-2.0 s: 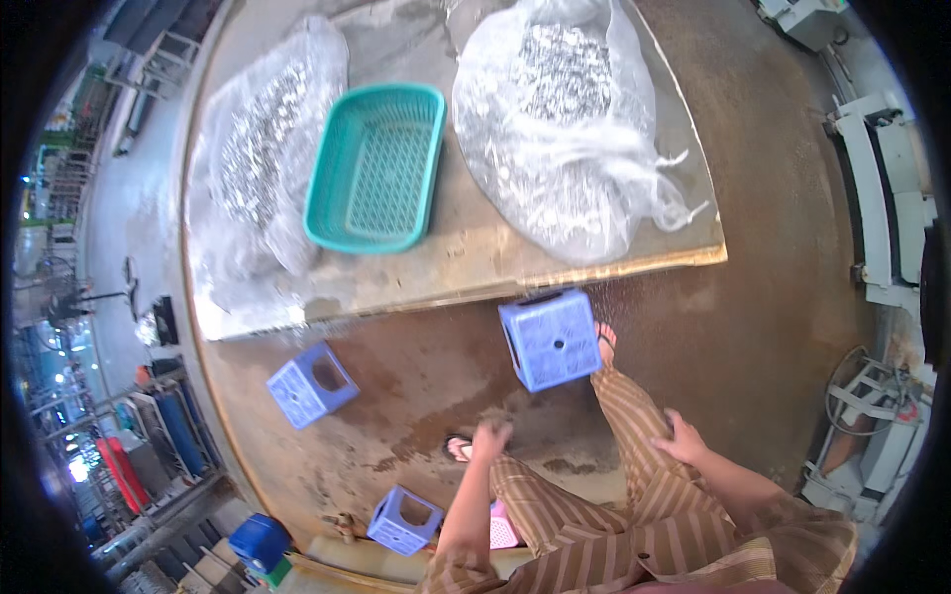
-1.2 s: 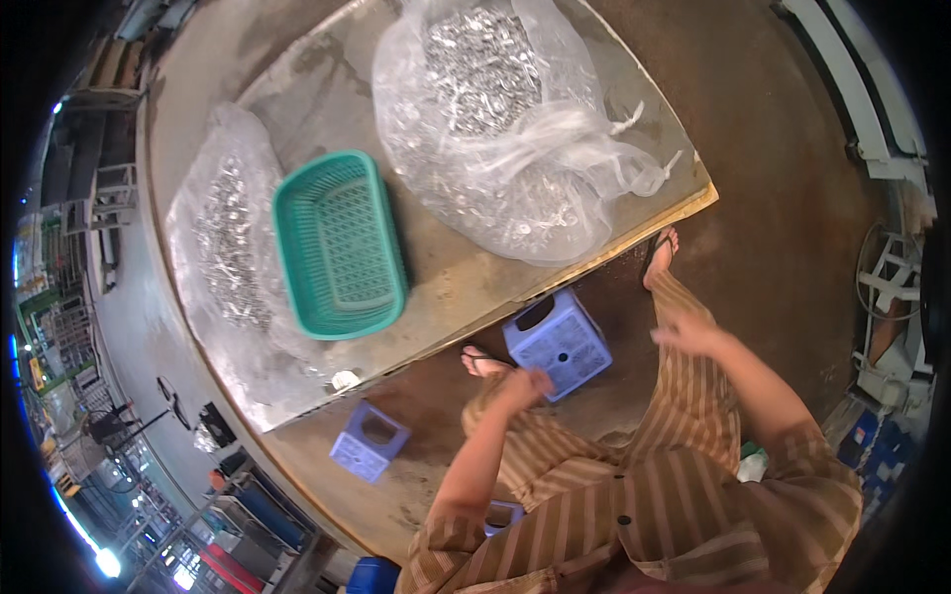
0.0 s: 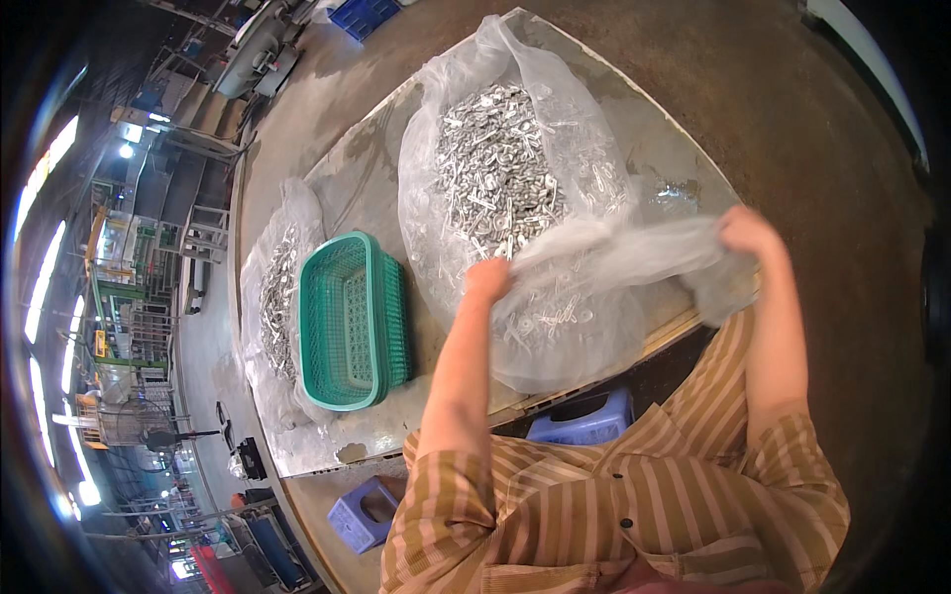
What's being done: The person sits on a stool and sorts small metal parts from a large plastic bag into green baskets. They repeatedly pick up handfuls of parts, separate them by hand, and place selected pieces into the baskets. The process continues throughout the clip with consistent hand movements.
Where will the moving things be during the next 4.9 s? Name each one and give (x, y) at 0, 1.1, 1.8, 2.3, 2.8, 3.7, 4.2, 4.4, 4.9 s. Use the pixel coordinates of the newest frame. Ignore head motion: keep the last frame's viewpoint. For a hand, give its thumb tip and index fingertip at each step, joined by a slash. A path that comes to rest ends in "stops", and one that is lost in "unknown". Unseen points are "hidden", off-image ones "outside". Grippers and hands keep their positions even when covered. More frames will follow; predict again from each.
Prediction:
large translucent bag of metal parts: (520, 208) (496, 225) (514, 251) (506, 225) (540, 231) (520, 226) (495, 234) (502, 224) (502, 224)
blue plastic stool: (584, 422) (616, 428) stops
green plastic basket: (351, 319) (351, 319) (351, 319) (351, 319) (351, 319) (351, 319) (346, 320) (346, 335) (319, 381)
left hand: (507, 292)/(500, 278) (622, 454)/(628, 428) (547, 440)/(529, 392) (385, 390)/(375, 378) (492, 382)/(520, 312) (487, 416)/(484, 398) (378, 337)/(368, 340) (356, 350)/(348, 354) (329, 392)/(315, 400)
right hand: (720, 246)/(717, 248) (640, 321)/(605, 269) (626, 339)/(597, 322) (563, 268)/(551, 269) (639, 347)/(628, 350) (653, 369)/(631, 359) (648, 361)/(627, 314) (641, 349)/(626, 303) (630, 326)/(620, 287)

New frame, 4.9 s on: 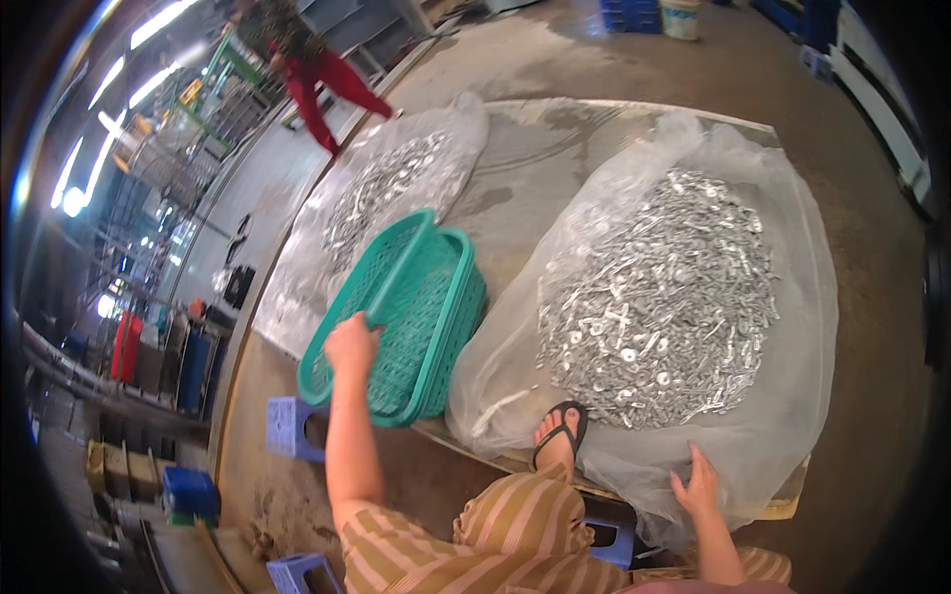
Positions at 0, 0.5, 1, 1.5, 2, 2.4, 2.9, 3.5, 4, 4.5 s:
green plastic basket: (371, 304) (449, 68) (556, 190) (510, 187) (499, 193) stops
handful of small metal parts: hidden hidden hidden hidden hidden hidden (560, 370) (541, 375) (530, 370) hidden
left hand: (379, 331)/(359, 326) (466, 162)/(468, 141) (558, 223)/(555, 183) (542, 233)/(549, 201) (513, 373)/(512, 364) (568, 395)/(567, 388) (568, 388)/(566, 369) (550, 384)/(549, 370) (538, 372)/(536, 363) (458, 315)/(441, 289)
right hand: (673, 479)/(693, 444) (670, 479)/(688, 447) (679, 500)/(698, 470) (684, 456)/(698, 434) (655, 452)/(666, 441) (643, 418)/(647, 406) (638, 401)/(648, 384) (632, 400)/(638, 396) (623, 406)/(631, 399) (622, 394)/(626, 375)

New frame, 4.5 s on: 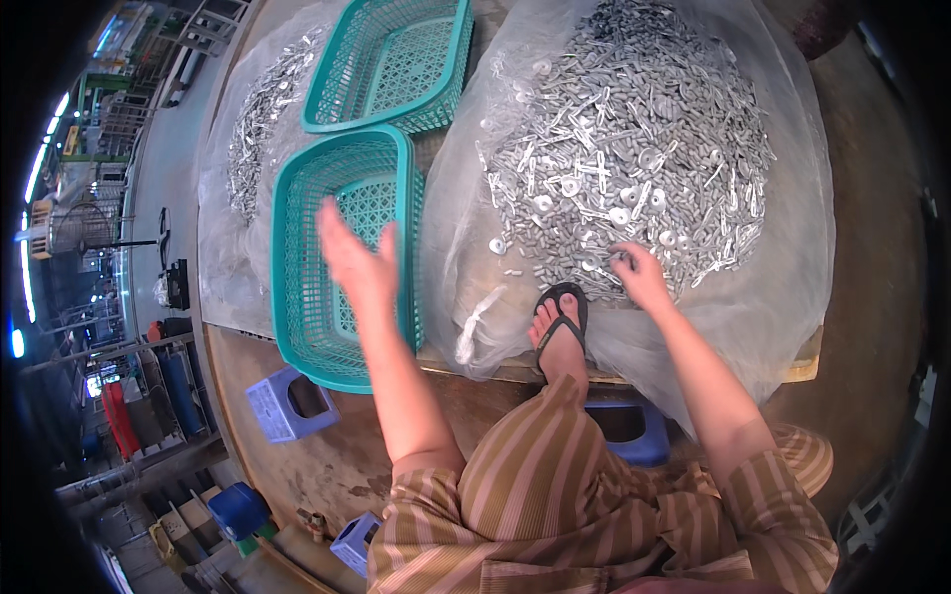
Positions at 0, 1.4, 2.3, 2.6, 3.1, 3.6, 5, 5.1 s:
green plastic basket: (346, 258) (349, 271) (224, 296) (199, 315) (357, 239) (358, 136) (184, 154) (491, 14)
handful of small metal parts: hidden (365, 243) (251, 263) (196, 276) (356, 122) (382, 54) (390, 285) (390, 285)
left hand: (388, 228)/(353, 205) (414, 263)/(398, 271) (202, 415)/(188, 410) (225, 430)/(200, 426) (405, 410)/(406, 401) (387, 324)/(355, 307) (223, 370)/(210, 349) (288, 338)/(266, 323)
right hand: (618, 267)/(618, 243) (533, 291)/(537, 269) (442, 287)/(443, 281) (494, 220)/(474, 225) (735, 206)/(708, 213) (637, 126)/(631, 111) (865, 113)/(717, 34) unknown

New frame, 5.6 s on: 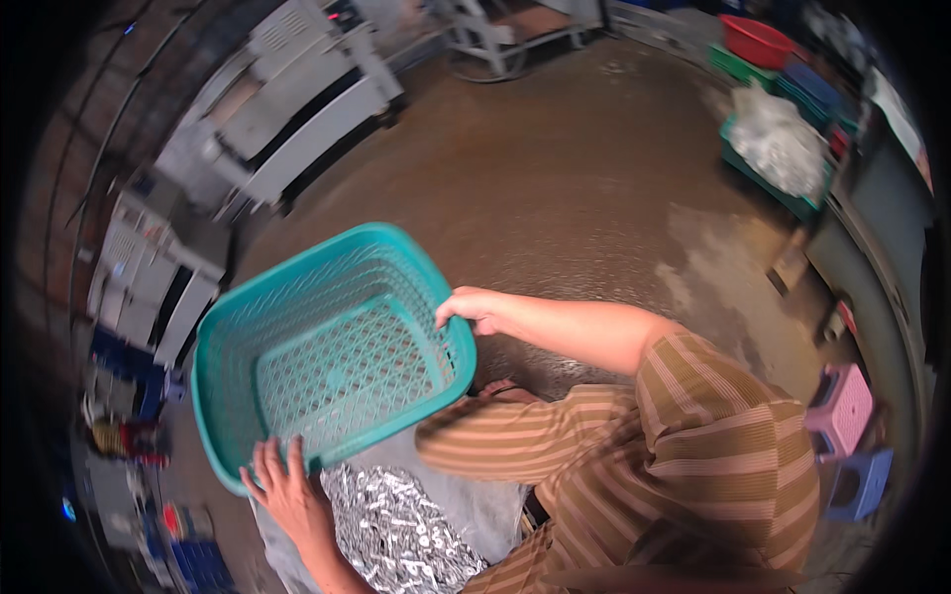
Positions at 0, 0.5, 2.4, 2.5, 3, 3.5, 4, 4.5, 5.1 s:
green plastic basket: (334, 359) (683, 218) hidden hidden hidden hidden hidden hidden hidden
handful of small metal parts: hidden hidden hidden hidden (490, 569) (491, 573) outside stops
handful of small metal parts: hidden hidden hidden hidden hidden hidden hidden (462, 547) (440, 527)
left hand: (309, 479)/(294, 452) (356, 459)/(330, 424) (472, 566)/(468, 572) (469, 578)/(471, 581) (471, 572)/(469, 585) (474, 582)/(468, 581) outside (477, 577)/(471, 576) (469, 579)/(466, 582)
right hand: (441, 325)/(433, 319) (716, 271)/(715, 272) (454, 512)/(449, 509) (449, 511)/(444, 509) (460, 552)/(456, 554) (444, 544)/(441, 539) (463, 549)/(459, 542) (471, 549)/(461, 545) (432, 533)/(432, 532)

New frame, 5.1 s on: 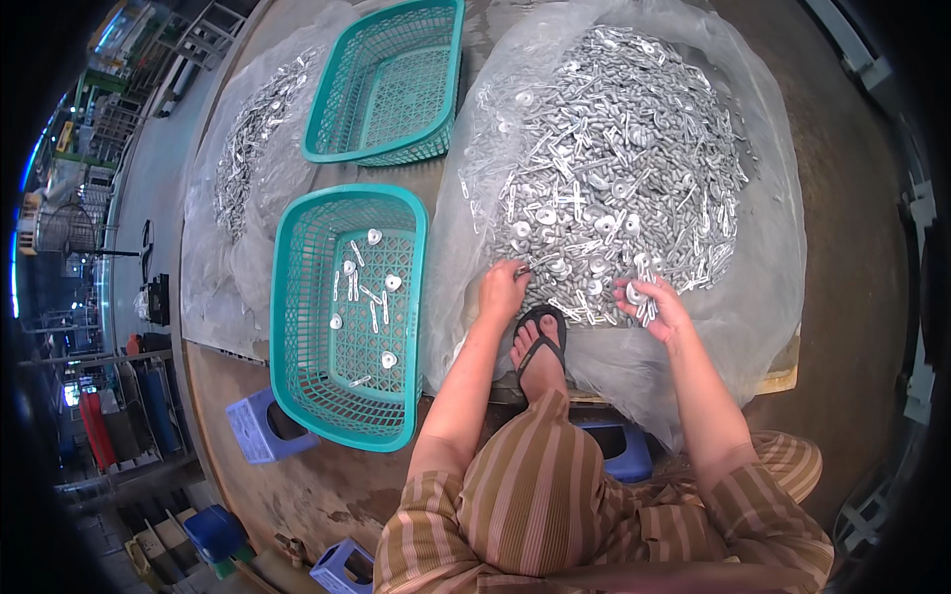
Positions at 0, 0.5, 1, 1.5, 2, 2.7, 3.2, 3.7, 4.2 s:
handful of small metal parts: (640, 297) (605, 272) (620, 274) (662, 332) hidden hidden hidden hidden hidden
left hand: (527, 275)/(522, 268) (556, 272)/(552, 254) (577, 277)/(571, 255) (575, 276)/(568, 260) (619, 293)/(616, 288) (629, 302)/(625, 299) (633, 301)/(628, 299) (630, 300)/(624, 298) (621, 299)/(615, 298)
right hand: (636, 283)/(631, 275) (598, 280)/(608, 257) (603, 279)/(617, 270) (660, 333)/(664, 310) (673, 294)/(683, 267) (655, 298)/(672, 266) (661, 298)/(675, 268) (660, 295)/(672, 266) (655, 295)/(667, 268)

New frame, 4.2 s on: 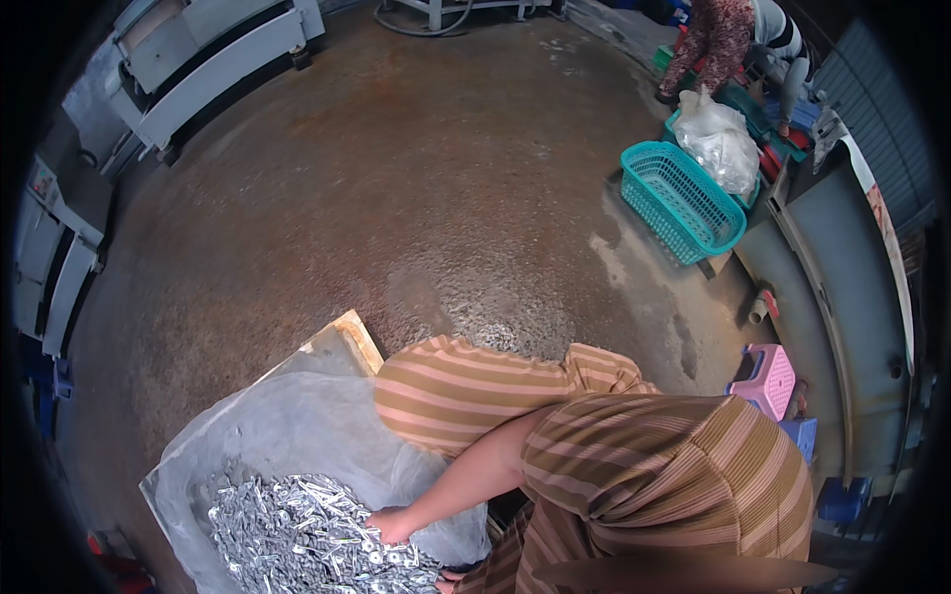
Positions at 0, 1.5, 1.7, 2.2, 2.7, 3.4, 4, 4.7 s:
green plastic basket: hidden outside outside outside outside (172, 483) (177, 573) outside
left hand: (409, 530)/(413, 531) outside outside outside unknown
right hand: (387, 539)/(362, 526) outside (372, 578)/(369, 571) outside (342, 553)/(334, 553) (278, 437)/(261, 428) (290, 521)/(277, 515) (275, 536)/(272, 533)

